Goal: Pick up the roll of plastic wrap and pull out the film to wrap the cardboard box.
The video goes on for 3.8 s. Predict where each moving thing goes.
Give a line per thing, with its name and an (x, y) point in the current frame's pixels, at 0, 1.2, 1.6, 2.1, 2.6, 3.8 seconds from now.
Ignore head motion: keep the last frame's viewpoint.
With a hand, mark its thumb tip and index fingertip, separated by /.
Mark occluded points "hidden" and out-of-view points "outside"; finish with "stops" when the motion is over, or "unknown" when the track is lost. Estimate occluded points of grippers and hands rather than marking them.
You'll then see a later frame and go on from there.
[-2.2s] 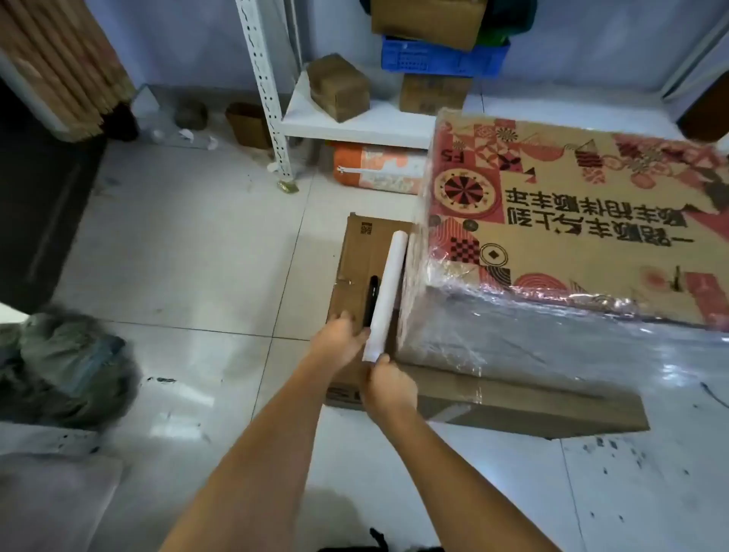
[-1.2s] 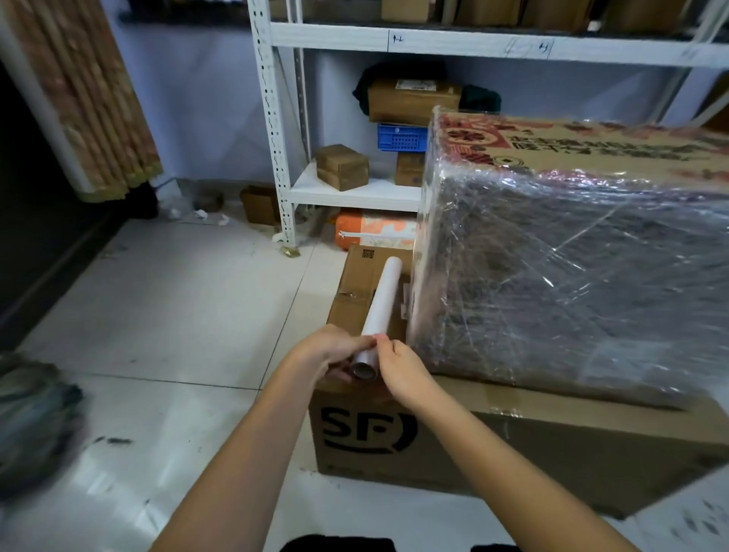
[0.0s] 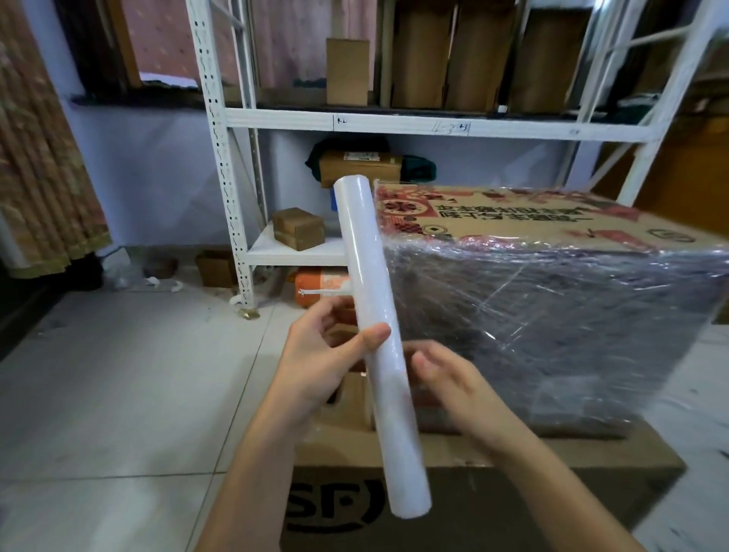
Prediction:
roll of plastic wrap: (382, 341) (506, 371) (511, 368) (493, 384) (499, 398) (495, 389)
left hand: (388, 332)/(371, 303) (583, 315)/(522, 258) (552, 273)/(516, 266) (489, 270)/(493, 277) (470, 265)/(470, 270) (406, 229)/(417, 249)
right hand: (403, 351)/(385, 350) (514, 376)/(497, 341) (516, 387)/(517, 345) (493, 380)/(470, 368) (511, 381)/(487, 377) (492, 326)/(468, 342)

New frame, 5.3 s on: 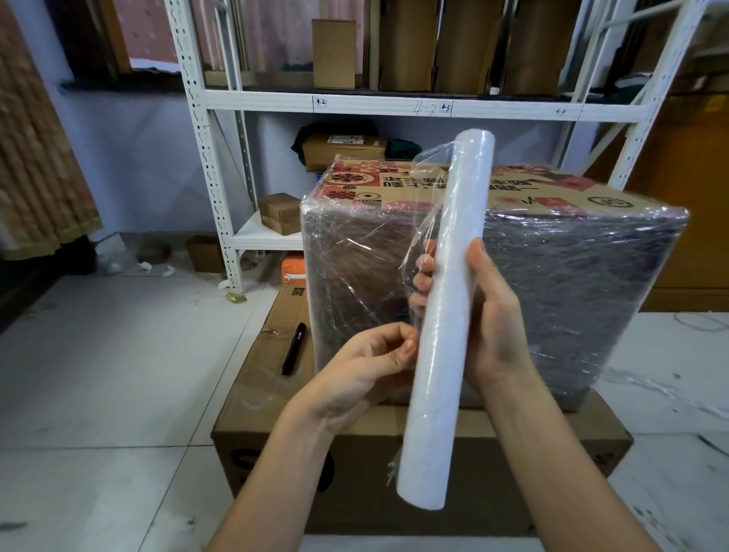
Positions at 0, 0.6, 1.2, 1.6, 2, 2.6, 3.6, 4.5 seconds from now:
roll of plastic wrap: (448, 319) (449, 312) (449, 304) (445, 301) (435, 308) (374, 339) (351, 320) (355, 317)
left hand: (428, 343)/(432, 346) (402, 330)/(400, 339) (406, 329)/(414, 348) (377, 313)/(383, 329) (381, 326)/(382, 332) (310, 200)/(322, 214) (284, 195)/(296, 206) (295, 197)/(305, 211)
right hand: (461, 237)/(422, 252) (478, 238)/(429, 239) (467, 244)/(430, 248) (458, 249)/(433, 249) (437, 258)/(428, 255) (363, 297)/(364, 287) (324, 282)/(355, 284) (334, 288)/(356, 290)

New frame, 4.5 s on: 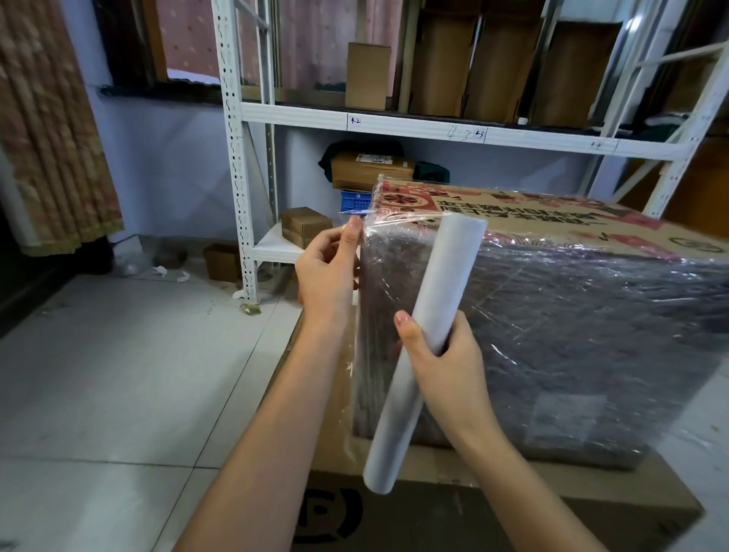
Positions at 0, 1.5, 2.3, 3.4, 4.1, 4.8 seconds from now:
roll of plastic wrap: (419, 353) (419, 353) (421, 348) (426, 348) (433, 341) (442, 336)
left hand: (356, 217)/(364, 232) (366, 205)/(352, 195) (349, 326)/(347, 315) (343, 344)/(344, 333) (351, 334)/(352, 335) (356, 395)/(353, 389)
right hand: (402, 321)/(415, 322) (403, 319)/(414, 318) (397, 314)/(411, 315) (400, 347)/(414, 323) (402, 344)/(437, 341) (407, 337)/(446, 335)

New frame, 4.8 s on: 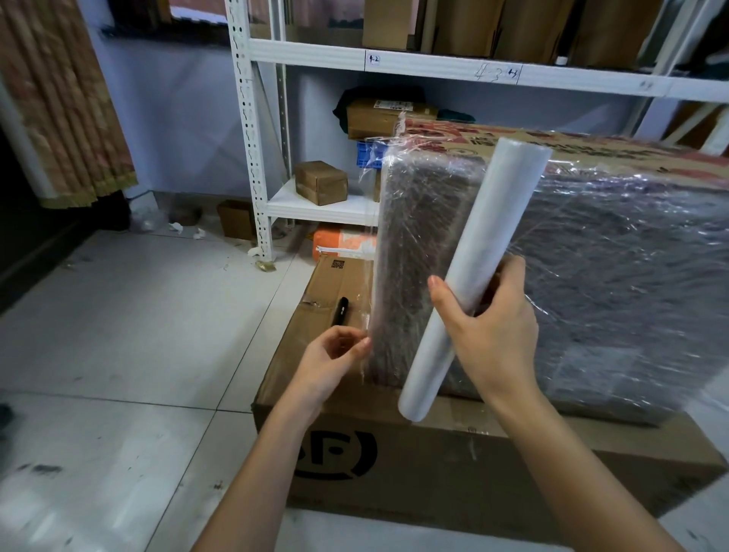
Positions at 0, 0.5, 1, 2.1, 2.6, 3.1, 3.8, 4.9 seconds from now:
roll of plastic wrap: (468, 280) (468, 281) (469, 281) (468, 280) (467, 284) (466, 287) (464, 293) (467, 296)
left hand: (372, 343)/(369, 338) (371, 358)/(370, 353) (366, 363)/(368, 354) (352, 362)/(349, 363) (348, 350)/(348, 335) (381, 337)/(369, 312) (364, 268)/(343, 241) (403, 163)/(411, 137)

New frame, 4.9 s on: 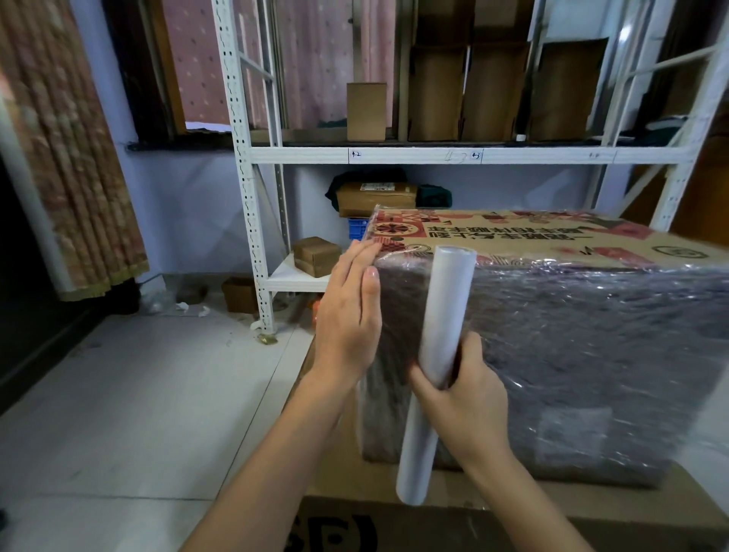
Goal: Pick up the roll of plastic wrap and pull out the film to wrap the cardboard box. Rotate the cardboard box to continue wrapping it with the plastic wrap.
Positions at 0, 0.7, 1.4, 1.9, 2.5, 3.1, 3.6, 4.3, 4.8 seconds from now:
roll of plastic wrap: (434, 372) (442, 376) (456, 295) (459, 251) (455, 222) (483, 187) (489, 193) (505, 193) (524, 204)
film-wrapped cardboard box with red print: (535, 347) (539, 345) (531, 314) (522, 290) (516, 266) (511, 257) (513, 257) (491, 253) (499, 268)
left hand: (366, 265)/(374, 240) (377, 266)/(375, 246) (364, 185)/(362, 180) (367, 163)/(346, 169) (408, 164)/(408, 148) (398, 168)/(403, 154) (394, 174)/(403, 150) (405, 158)/(394, 137) (446, 162)/(439, 155)
right hand: (409, 369)/(439, 363) (405, 368)/(429, 358) (419, 286)/(443, 279) (446, 239)/(448, 255) (432, 215)/(455, 224) (456, 187)/(473, 198) (469, 203)/(491, 202) (492, 193)/(519, 209) (505, 210)/(532, 208)

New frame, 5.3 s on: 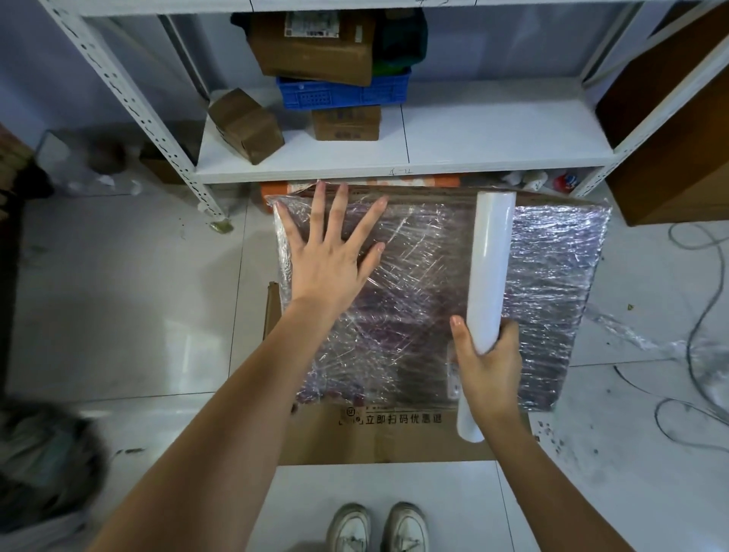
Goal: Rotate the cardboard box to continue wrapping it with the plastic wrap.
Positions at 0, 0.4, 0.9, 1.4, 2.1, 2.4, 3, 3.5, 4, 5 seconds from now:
roll of plastic wrap: (483, 315) (477, 308) (493, 323) (491, 310) (500, 305) (506, 312) (530, 317) (532, 321) (541, 326) (543, 326)
left hand: (381, 240)/(373, 189) (382, 238)/(375, 190) (378, 339)/(379, 298) (409, 365)/(421, 328) (426, 374)/(442, 338) (415, 362)/(431, 328) (412, 363)/(428, 329) (449, 352)/(459, 307) (459, 328)/(469, 283) (368, 204)/(362, 192)
right hand: (452, 319)/(480, 323) (461, 324)/(484, 323) (474, 342)/(495, 344) (473, 326)/(493, 330) (467, 323)/(493, 321) (483, 323)/(496, 324) (504, 326)/(534, 336) (504, 328)/(521, 332) (530, 332)/(533, 343) (535, 336)/(538, 348)

